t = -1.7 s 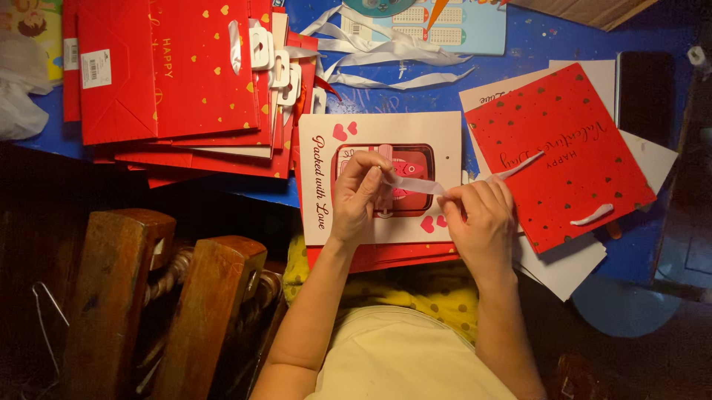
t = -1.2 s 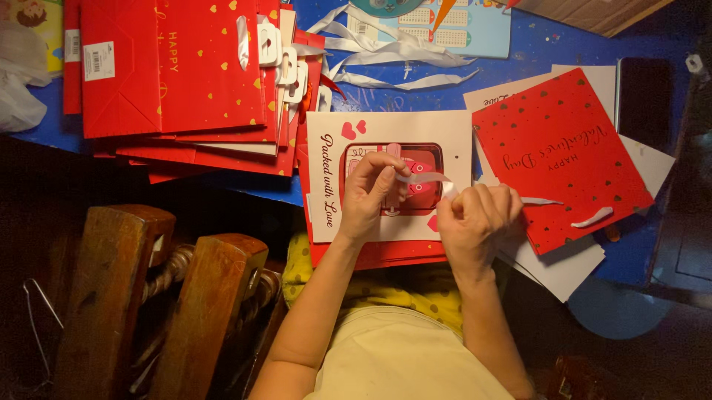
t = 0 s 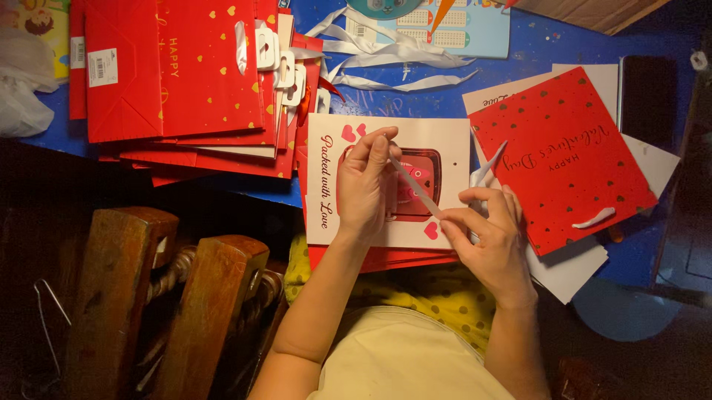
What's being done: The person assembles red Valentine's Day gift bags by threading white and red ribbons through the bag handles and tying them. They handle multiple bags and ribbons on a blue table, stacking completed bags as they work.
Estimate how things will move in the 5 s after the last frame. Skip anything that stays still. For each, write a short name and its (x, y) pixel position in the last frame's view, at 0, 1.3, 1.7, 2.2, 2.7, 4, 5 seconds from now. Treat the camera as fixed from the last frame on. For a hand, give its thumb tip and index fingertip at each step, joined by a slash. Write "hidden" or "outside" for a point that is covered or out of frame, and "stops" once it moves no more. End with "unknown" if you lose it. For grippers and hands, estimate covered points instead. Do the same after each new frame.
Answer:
white "Packed with Love" gift bag: (388, 181) (386, 181) (387, 182) (387, 182) (388, 183) (365, 174) (378, 175)
white ribbon: (428, 202) (418, 223) (419, 214) (436, 195) (479, 171) (429, 187) hidden
left hand: (379, 143)/(396, 134) (443, 169)/(441, 169) (436, 156)/(440, 149) (438, 166)/(445, 160) (452, 177)/(445, 166) (419, 203)/(432, 150) (431, 235)/(452, 179)
right hand: (445, 225)/(447, 215) (457, 172)/(458, 161) (460, 168)/(463, 164) (495, 166)/(488, 170) (557, 180)/(545, 178) (435, 209)/(434, 206) (428, 230)/(437, 207)

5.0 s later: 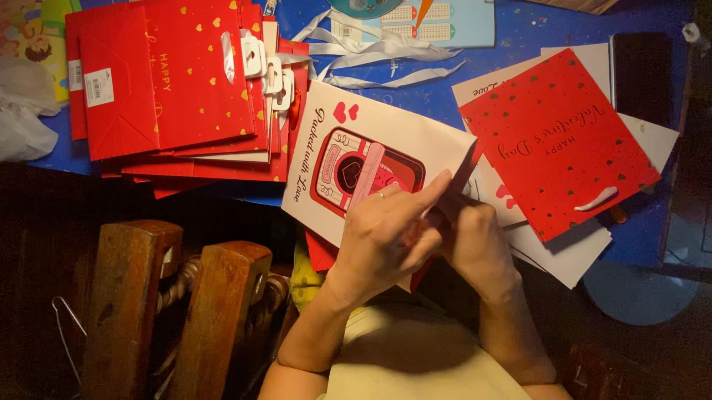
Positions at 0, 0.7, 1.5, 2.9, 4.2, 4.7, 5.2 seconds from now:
white "Packed with Love" gift bag: (373, 172) (356, 168) (351, 165) (385, 167) (560, 147) stops
white ribbon: hidden (412, 209) (434, 209) (456, 176) (615, 193) stops
white ribbon: (395, 82) (395, 82) (395, 82) (395, 82) (395, 82) (395, 82) (426, 183)
left hand: (430, 227)/(444, 170) (405, 210)/(410, 153) (392, 201)/(392, 147) (409, 198)/(412, 159) (435, 184)/(437, 162) (434, 175)/(432, 160) (441, 193)/(445, 165)
right hand: (428, 223)/(436, 200) (432, 247)/(437, 196) (441, 238)/(446, 215) (458, 202)/(464, 169) (446, 175)/(452, 147) (425, 115)/(438, 80) (463, 223)/(465, 200)

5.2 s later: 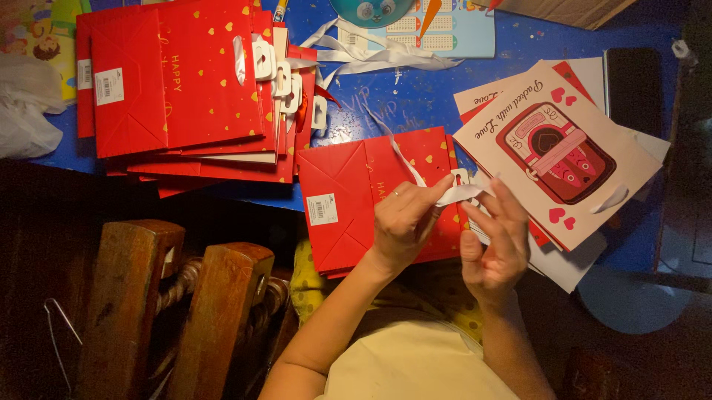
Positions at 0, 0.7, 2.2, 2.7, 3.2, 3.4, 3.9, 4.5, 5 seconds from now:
white ribbon: (428, 187) (428, 207) (428, 226) (499, 278) (591, 297) (520, 274) (559, 246) (418, 97) (409, 76)
left hand: (443, 197)/(447, 169) (461, 235)/(471, 202) (465, 252)/(471, 232) (491, 289)/(499, 274) (486, 298)/(488, 280) (464, 209)/(438, 153) (450, 209)/(427, 155) (449, 188)/(431, 134) (430, 128)/(455, 91)
right hand: (464, 227)/(466, 205) (474, 243)/(477, 225) (506, 246)/(510, 246) (591, 236)/(587, 235) outside/(708, 286) (611, 250)/(604, 247) (632, 212)/(622, 214) outside (425, 30)/(422, 5)

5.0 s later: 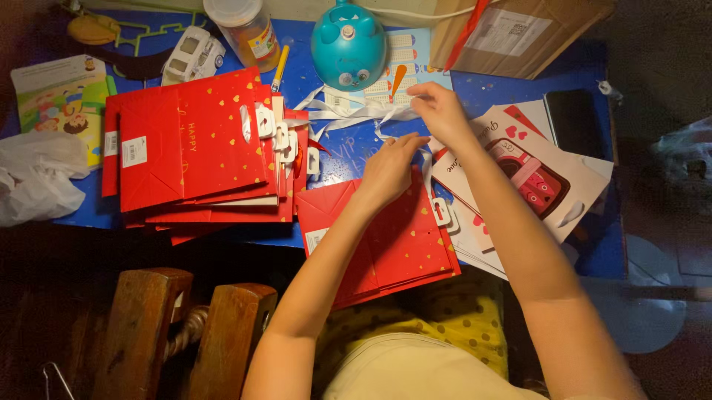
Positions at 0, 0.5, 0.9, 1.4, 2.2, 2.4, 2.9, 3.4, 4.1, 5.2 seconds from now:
white ribbon: (387, 124) (384, 145) stops
red ribbon: (472, 24) (472, 24) (466, 19) (434, 149) (505, 229) (514, 266) (476, 269) (424, 255) (436, 251) (388, 227)
red gift bag with gold hearts: (378, 238) (378, 238) (378, 238) (378, 238) (378, 238) (378, 238) (378, 238) (363, 231) (365, 229) (358, 216)
left hand: (412, 166)/(429, 134) (415, 103)/(417, 92) (470, 29)/(460, 10) (429, 48)/(448, 48) (390, 214)/(394, 195) (408, 247)/(401, 223) (440, 243)/(416, 223) (409, 246)/(406, 232) (418, 244)/(412, 240) (348, 192)/(353, 187)
right hand: (397, 88)/(393, 69) (429, 59)/(428, 32) (432, 83)/(435, 58) (475, 219)/(457, 225) (605, 260)/(596, 259) (632, 258)/(616, 250) (482, 238)/(480, 232) (424, 247)/(424, 242) (433, 241)/(441, 238) (421, 195)/(423, 176)

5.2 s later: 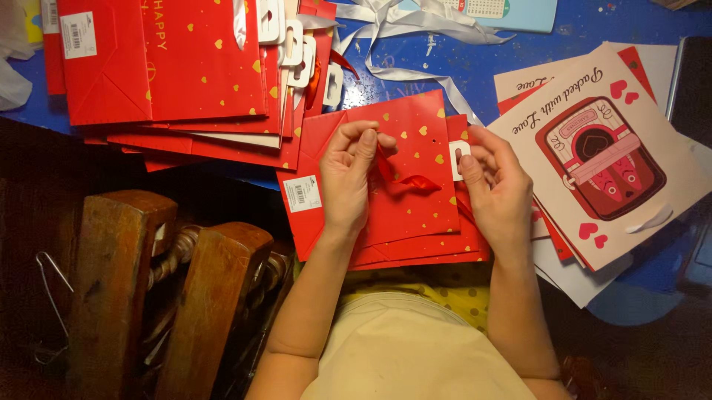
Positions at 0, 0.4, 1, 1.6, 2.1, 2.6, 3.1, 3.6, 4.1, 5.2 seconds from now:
red ribbon: (409, 183) (398, 163) (415, 182) (418, 183) (421, 184) (425, 166) (462, 137) (437, 204) (429, 221) hidden
red gift bag with gold hearts: (378, 172) (374, 174) (374, 175) (372, 173) (371, 174) (374, 174) (368, 177) (362, 178) (351, 193) (358, 208)
left hand: (370, 133)/(377, 126) (352, 129)/(358, 123) (411, 140)/(417, 128) (420, 150)/(426, 144) (425, 146)/(425, 143) (413, 135)/(426, 125) (466, 182)/(438, 139) (422, 175)/(420, 134) (417, 193)/(425, 145) (403, 248)/(424, 217)
right hand: (460, 154)/(467, 128) (420, 168)/(423, 166) (450, 154)/(450, 135) (473, 140)/(448, 129) (450, 156)/(441, 135) (459, 136)/(456, 137) (505, 124)/(499, 118) (451, 177)/(438, 175) (451, 221)/(434, 217) (459, 231)/(439, 183)

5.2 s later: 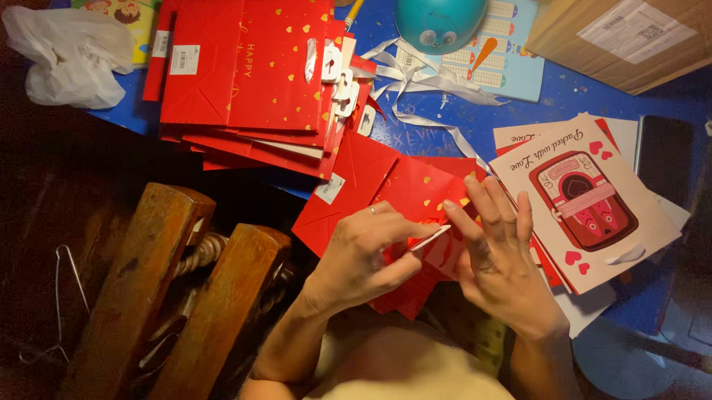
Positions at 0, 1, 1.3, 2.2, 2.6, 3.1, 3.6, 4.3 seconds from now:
red gift bag with gold hearts: (384, 206) (451, 196) (445, 196) stops
stack of red gift bags: (254, 76) (254, 76) (254, 76) (254, 78) (242, 67) (237, 64) (235, 70) (235, 70)
left hand: (414, 255)/(434, 228) (423, 219)/(429, 201) (408, 216)/(413, 196) (311, 111)/(299, 35) (324, 137)/(297, 66) (294, 117)/(264, 69) (517, 103)/(535, 43) (570, 44)/outside
right hand: (461, 254)/(448, 203) (518, 226)/(542, 200) (502, 211)/(529, 170) (356, 100)/(330, 99) (331, 81)/(309, 84) (271, 102)/(282, 76) (514, 63)/(539, 36) (619, 42)/outside

